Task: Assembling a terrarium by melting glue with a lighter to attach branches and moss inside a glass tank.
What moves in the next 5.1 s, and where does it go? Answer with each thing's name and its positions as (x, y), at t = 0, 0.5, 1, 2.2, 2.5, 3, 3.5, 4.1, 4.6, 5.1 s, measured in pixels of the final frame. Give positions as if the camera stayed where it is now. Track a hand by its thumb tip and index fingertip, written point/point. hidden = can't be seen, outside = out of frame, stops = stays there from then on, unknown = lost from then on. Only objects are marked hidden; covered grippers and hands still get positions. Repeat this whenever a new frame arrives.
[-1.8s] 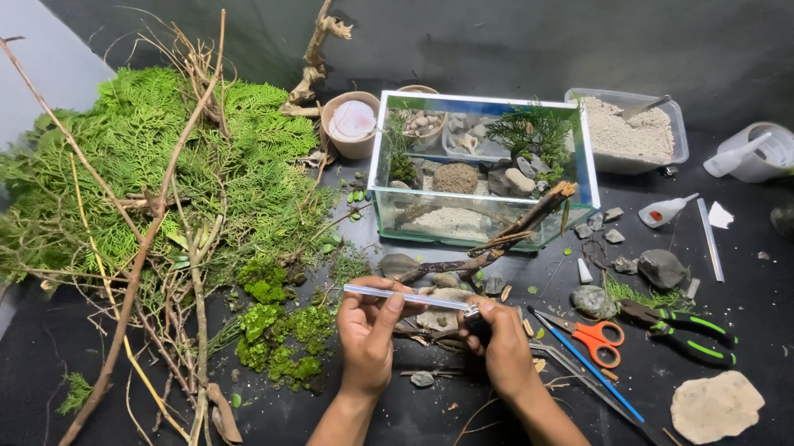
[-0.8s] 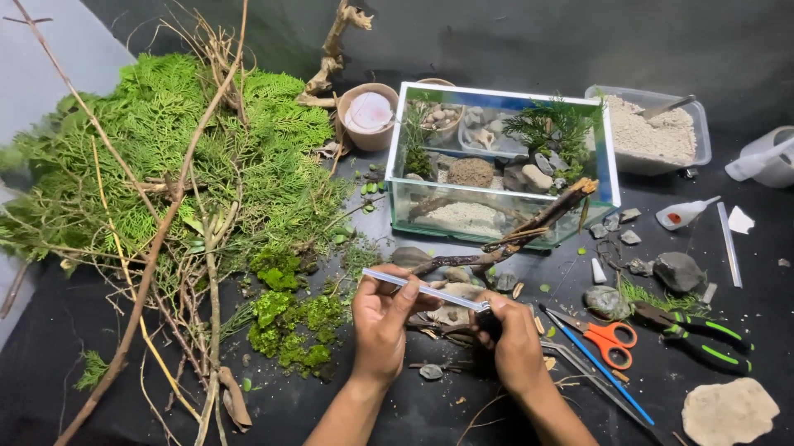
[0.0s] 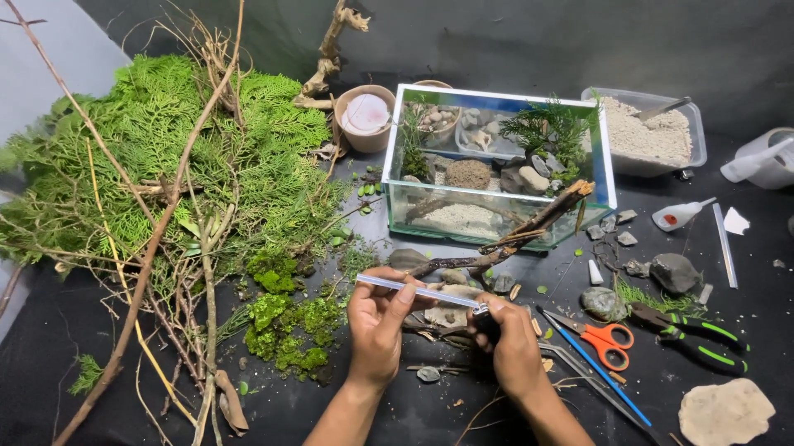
left hand: (408, 289)/(402, 277) (411, 295)/(402, 281) (413, 299)/(406, 288) (409, 291)/(405, 280) (410, 287)/(407, 281) (409, 289)/(408, 290) stops
right hand: (497, 302)/(465, 315) (496, 302)/(464, 316) (494, 303)/(464, 316) (495, 306)/(467, 327) (494, 308)/(467, 331) (494, 310)/(467, 332) (494, 311)/(466, 332) (494, 306)/(463, 325) (494, 302)/(466, 322) (493, 303)/(468, 318)

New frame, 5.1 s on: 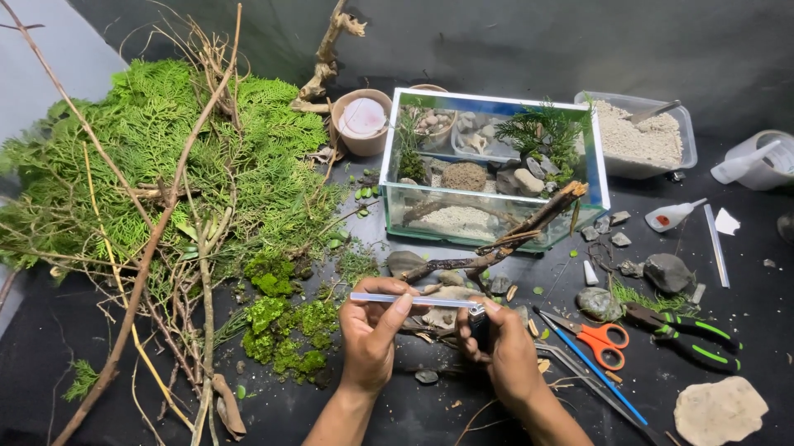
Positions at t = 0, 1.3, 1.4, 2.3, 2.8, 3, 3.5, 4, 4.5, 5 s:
translucent hot glue stick: (414, 300) (387, 269) (386, 269) (399, 280) (406, 284) (403, 285) (340, 289) (409, 322) (470, 332) (463, 331)
blue lighter: (478, 322) (527, 264) (527, 264) (529, 266) (531, 267) (530, 266) (530, 266) (497, 345) (509, 345) (497, 348)
left hand: (409, 301)/(401, 293) (386, 272)/(376, 263) (386, 272)/(375, 262) (395, 296)/(388, 283) (394, 310)/(405, 298) (378, 310)/(400, 296) (341, 297)/(322, 289) (389, 346)/(382, 350) (380, 357)/(386, 347) (299, 355)/(301, 343)
right hand: (489, 304)/(464, 319) (495, 254)/(503, 250) (497, 256)/(505, 252) (494, 260)/(513, 252) (496, 260)/(512, 257) (495, 257)/(512, 254) (496, 257)/(514, 252) (461, 333)/(462, 320) (463, 337)/(458, 331) (455, 334)/(456, 335)

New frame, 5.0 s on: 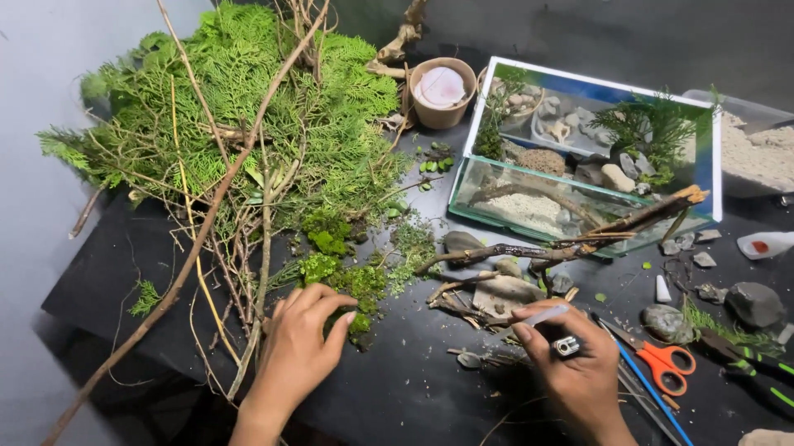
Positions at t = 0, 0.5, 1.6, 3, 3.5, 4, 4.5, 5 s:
small green moss tuft: hidden hidden (334, 282) (354, 271) (502, 246) (512, 246) (512, 247) hidden
left hand: (351, 315)/(352, 304) (363, 333)/(358, 319) (356, 288)/(339, 276) (358, 281)/(362, 263) (496, 245)/(506, 238) (501, 243)/(516, 238) (508, 252)/(516, 242) (509, 256)/(520, 239)

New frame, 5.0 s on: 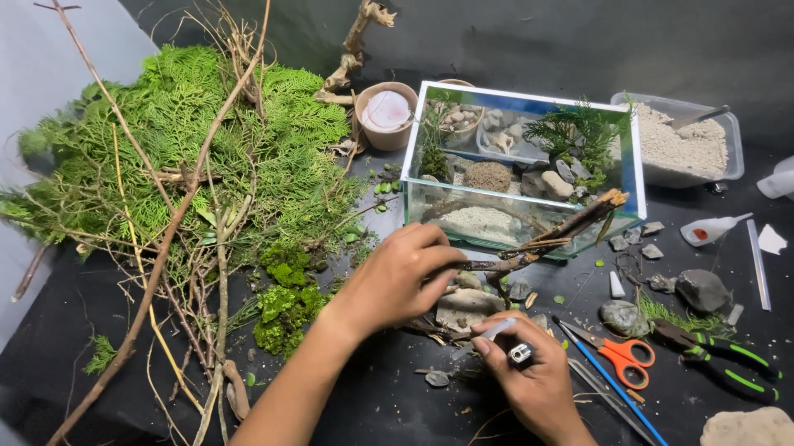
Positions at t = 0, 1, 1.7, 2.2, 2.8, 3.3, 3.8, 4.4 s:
translucent hot glue stick: (486, 336) (490, 334) (520, 310) (512, 304) stops
blue lighter: (520, 354) (523, 353) (555, 335) (546, 330) stops
left hand: (456, 274)/(464, 258) (456, 274)/(466, 259) (439, 293)/(455, 267) (445, 298)/(464, 270) (454, 275)/(459, 251) stops
right hand: (478, 338)/(474, 337) (482, 338)/(477, 336) (513, 314)/(509, 308) (508, 307)/(504, 297) stops

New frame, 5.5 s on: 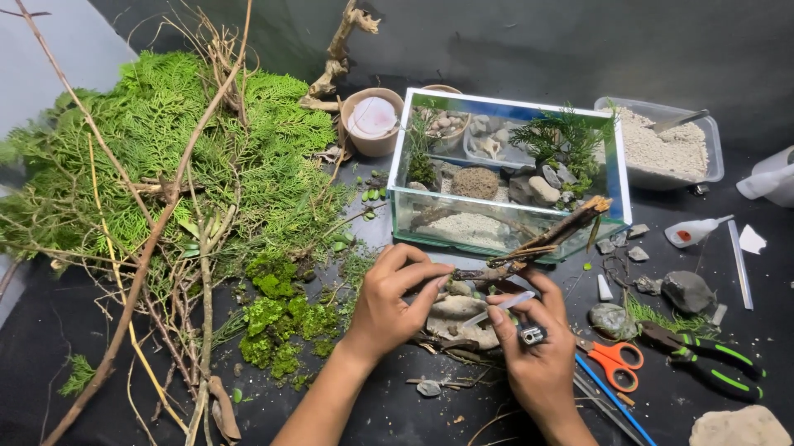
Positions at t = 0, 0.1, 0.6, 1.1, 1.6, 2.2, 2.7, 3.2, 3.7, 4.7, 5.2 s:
translucent hot glue stick: (498, 308) (498, 308) (498, 308) (498, 309) (499, 308) (497, 309) (497, 309) (510, 311) (571, 334) (547, 326) (549, 318)
blue lighter: (531, 336) (531, 336) (531, 335) (530, 336) (532, 336) (529, 335) (530, 337) (543, 342) (609, 378) (582, 362) (591, 352)
branch structure on flat stone base: (510, 266) (510, 266) (510, 266) (510, 268) (511, 267) (509, 268) (510, 268) (508, 270) (497, 278) (507, 283) (518, 287)
left hand: (444, 280)/(449, 267) (444, 280)/(449, 267) (444, 286)/(449, 266) (445, 299)/(451, 267) (412, 286)/(424, 263) (433, 307)/(446, 280) (432, 303)/(449, 270) (427, 295)/(439, 267) (363, 267)/(356, 259) (425, 299)/(428, 280) (431, 309)/(437, 285)
right hand: (494, 314)/(491, 301) (493, 314)/(491, 301) (494, 313)/(491, 301) (493, 315)/(491, 301) (492, 316)/(492, 302) (491, 316)/(491, 302) (493, 313)/(491, 304) (505, 312)/(502, 300) (562, 330)/(558, 324) (536, 328)/(531, 324) (542, 320)/(537, 308)

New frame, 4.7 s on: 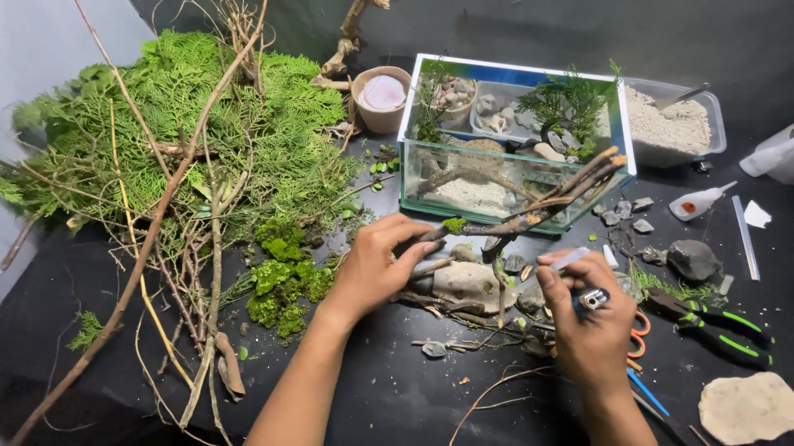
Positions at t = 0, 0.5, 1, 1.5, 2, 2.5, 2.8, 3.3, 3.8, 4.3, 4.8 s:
translucent hot glue stick: (555, 268) (557, 260) (556, 260) (553, 262) (551, 263) (564, 264) (600, 261) (605, 262) (600, 262) (575, 267) (495, 296)
blue lighter: (591, 300) (600, 291) (598, 291) (593, 294) (594, 296) (608, 298) (644, 303) (649, 301) (643, 300) (618, 303) (545, 320)
branch structure on flat stone base: (515, 225) (526, 229) (525, 230) (523, 231) (522, 231) (517, 225) (508, 215) (497, 214) stops
left hand: (433, 247)/(436, 230) (440, 254)/(446, 232) (444, 266)/(462, 218) (444, 267)/(462, 223) (442, 268)/(462, 222) (441, 265)/(456, 219) (430, 258)/(445, 215) (423, 251)/(428, 210) (423, 242)/(427, 207) (375, 213)/(372, 193) (290, 253)/(291, 246)
right hand: (544, 270)/(539, 268) (550, 261)/(545, 252) (548, 260)/(542, 271) (545, 261)/(538, 263) (544, 262)/(538, 255) (556, 260)/(551, 269) (593, 260)/(586, 257) (597, 258)/(591, 256) (593, 258)/(587, 253) (568, 266)/(563, 269) (490, 299)/(496, 288)

